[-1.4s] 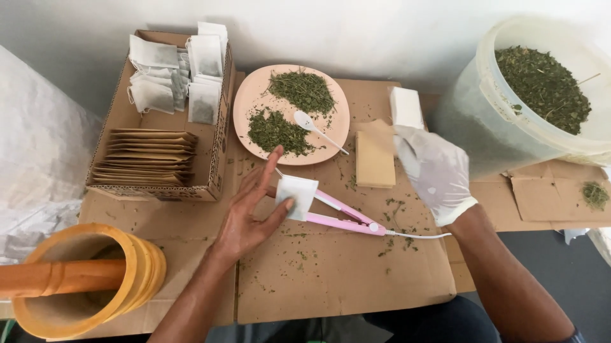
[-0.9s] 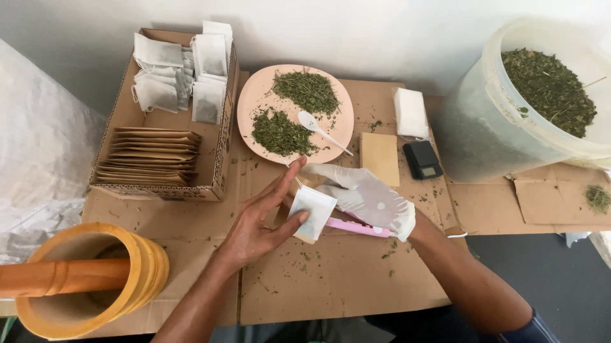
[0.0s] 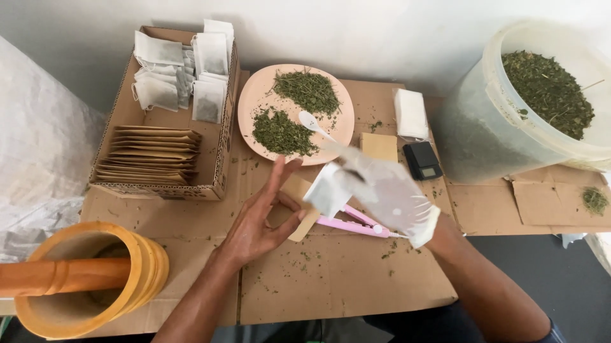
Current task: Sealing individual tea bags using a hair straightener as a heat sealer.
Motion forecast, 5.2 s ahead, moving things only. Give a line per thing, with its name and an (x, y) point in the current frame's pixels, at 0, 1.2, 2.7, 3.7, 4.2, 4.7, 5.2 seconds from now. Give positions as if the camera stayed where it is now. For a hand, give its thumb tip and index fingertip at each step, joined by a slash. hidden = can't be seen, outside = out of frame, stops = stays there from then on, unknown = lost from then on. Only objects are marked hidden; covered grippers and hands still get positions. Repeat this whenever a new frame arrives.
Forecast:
white tea bag: (328, 190) hidden hidden hidden hidden hidden (350, 195)
brown paper sachet: (300, 207) (301, 201) (315, 214) (319, 214) (321, 221) (321, 215) (308, 205)
left hand: (298, 213)/(279, 154) (312, 219)/(296, 167) (306, 233)/(319, 174) (301, 231)/(324, 184) (313, 238)/(330, 192) (322, 236)/(321, 188) (316, 227)/(301, 179)
right hand: (335, 174)/(322, 150) (312, 209)/(308, 207) (320, 212)/(325, 209) (320, 225)/(326, 216) (325, 219)/(326, 211) (323, 212)/(316, 198) (360, 184)/(357, 181)

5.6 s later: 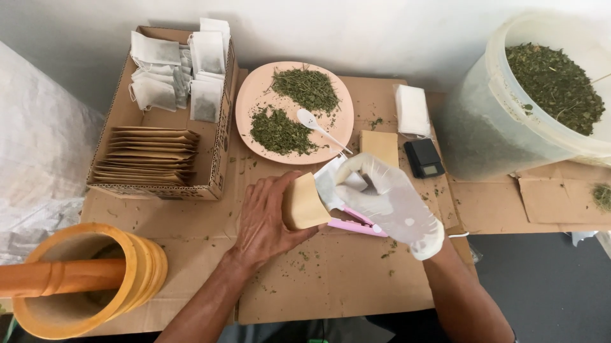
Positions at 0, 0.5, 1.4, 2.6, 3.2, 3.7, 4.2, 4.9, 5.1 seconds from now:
white tea bag: (335, 185) (329, 184) (314, 182) hidden hidden hidden hidden hidden hidden
brown paper sachet: (305, 202) (301, 198) (292, 194) (292, 205) (298, 189) (311, 187) (306, 194) (297, 184) (300, 208)
left hand: (316, 230)/(295, 174) (312, 221)/(286, 171) (302, 209)/(280, 169) (308, 209)/(289, 187) (307, 217)/(281, 167) (290, 205)/(292, 182) (296, 209)/(300, 197) (291, 201)/(293, 183) (286, 203)/(290, 188)
right hand: (335, 193)/(334, 179) (311, 193)/(323, 131) (313, 192)/(312, 193) (292, 221)/(283, 201) (312, 198)/(307, 191) (331, 197)/(319, 189) (317, 207)/(306, 190) (302, 196)/(309, 177) (295, 216)/(310, 212)

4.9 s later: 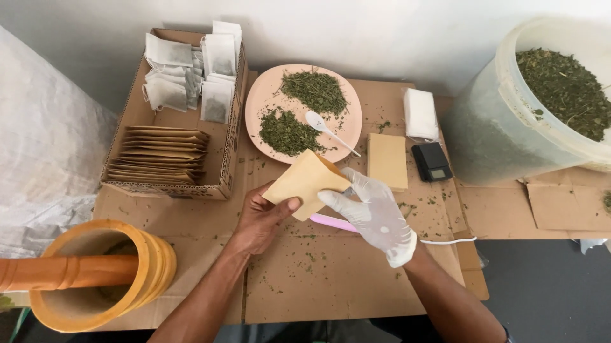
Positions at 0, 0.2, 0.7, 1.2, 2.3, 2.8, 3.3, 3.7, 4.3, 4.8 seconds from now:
brown paper sachet: (306, 184) (309, 207) (302, 218) (307, 221) (316, 197) (304, 185) (304, 184) (309, 194) (310, 196) (310, 202)
pink hair straightener: (342, 224) (342, 224) (342, 224) (342, 224) (342, 224) (351, 219) (382, 189) (357, 186) (352, 187) (347, 188)
left hand: (300, 201)/(301, 183) (295, 203)/(299, 188) (301, 195)/(302, 199) (291, 200)/(296, 192) (309, 211)/(313, 195) (296, 198)/(296, 184) (294, 198)/(296, 184) (305, 205)/(309, 191) (306, 205)/(310, 192) (305, 199)/(301, 172)
right hand: (311, 196)/(318, 177) (304, 215)/(319, 211) (307, 205)/(322, 207) (320, 197)/(312, 190) (331, 180)/(331, 180) (348, 244)/(360, 202) (371, 206)/(382, 177) (342, 203)/(349, 173) (339, 199)/(342, 179) (338, 203)/(342, 184)

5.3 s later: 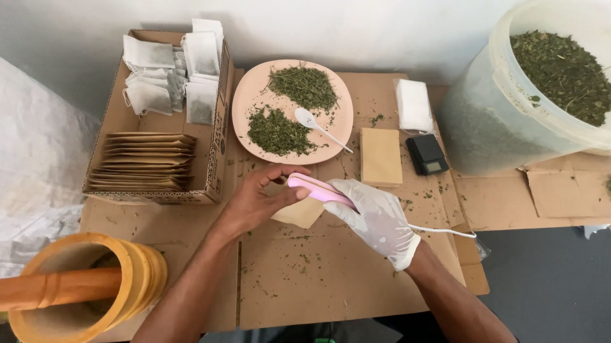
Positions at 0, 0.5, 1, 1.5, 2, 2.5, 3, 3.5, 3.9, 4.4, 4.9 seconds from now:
brown paper sachet: (301, 208) (310, 203) (312, 202) (311, 200) (312, 202) (308, 203) stops

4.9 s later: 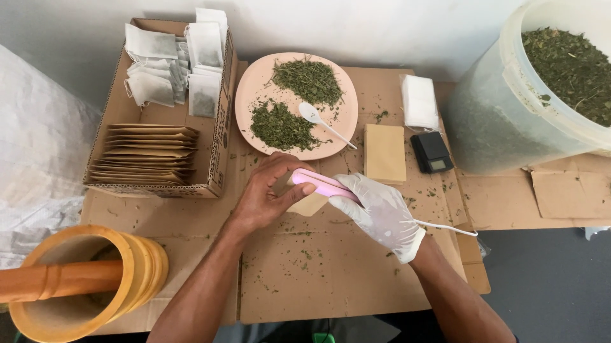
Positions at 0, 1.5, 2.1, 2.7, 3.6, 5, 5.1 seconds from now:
brown paper sachet: (310, 202) (309, 205) (308, 196) (305, 199) (290, 163) (319, 182) (322, 183)
pink hair straightener: (333, 189) (333, 190) (335, 187) (333, 189) (349, 210) (347, 221) (347, 221)
left hand: (312, 187)/(313, 171) (311, 196)/(313, 168) (292, 181)/(301, 173) (293, 180)/(298, 173) (263, 151)/(267, 143) (309, 174)/(312, 154) (319, 182)/(325, 166)
right hand: (333, 200)/(337, 180) (334, 201)/(337, 181) (338, 196)/(343, 181) (336, 198)/(339, 182) (346, 229)/(350, 197) (333, 187)/(337, 180) (333, 188)/(337, 180)

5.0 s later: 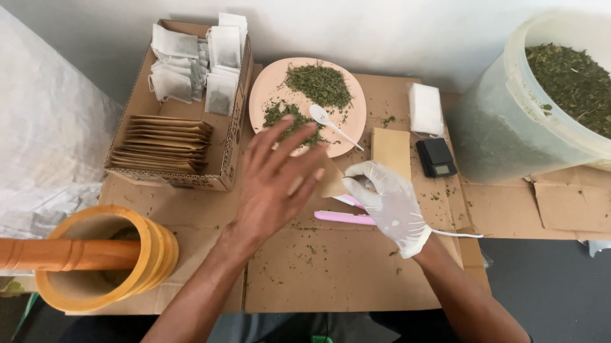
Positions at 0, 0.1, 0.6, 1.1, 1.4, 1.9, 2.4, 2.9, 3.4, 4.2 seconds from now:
brown paper sachet: (328, 178) (331, 178) (324, 200) (179, 51) (166, 83) (174, 107) (177, 110) (180, 119) hidden hidden
left hand: (320, 168)/(324, 149) (329, 176)/(336, 160) (311, 195)/(314, 192) (162, 27)/(163, 23) (151, 60)/(160, 62) (151, 86)/(173, 91) (155, 100)/(174, 100) (187, 97)/(183, 98) (211, 119)/(198, 112) (182, 83)/(191, 87)
right hand: (342, 183)/(345, 177) (341, 184)/(345, 177) (330, 190)/(331, 184) (397, 166)/(388, 158) (400, 171)/(390, 164) (393, 174)/(384, 169) (389, 178)/(379, 174) (387, 179)/(377, 175) (378, 182)/(373, 174) (381, 182)/(372, 179)

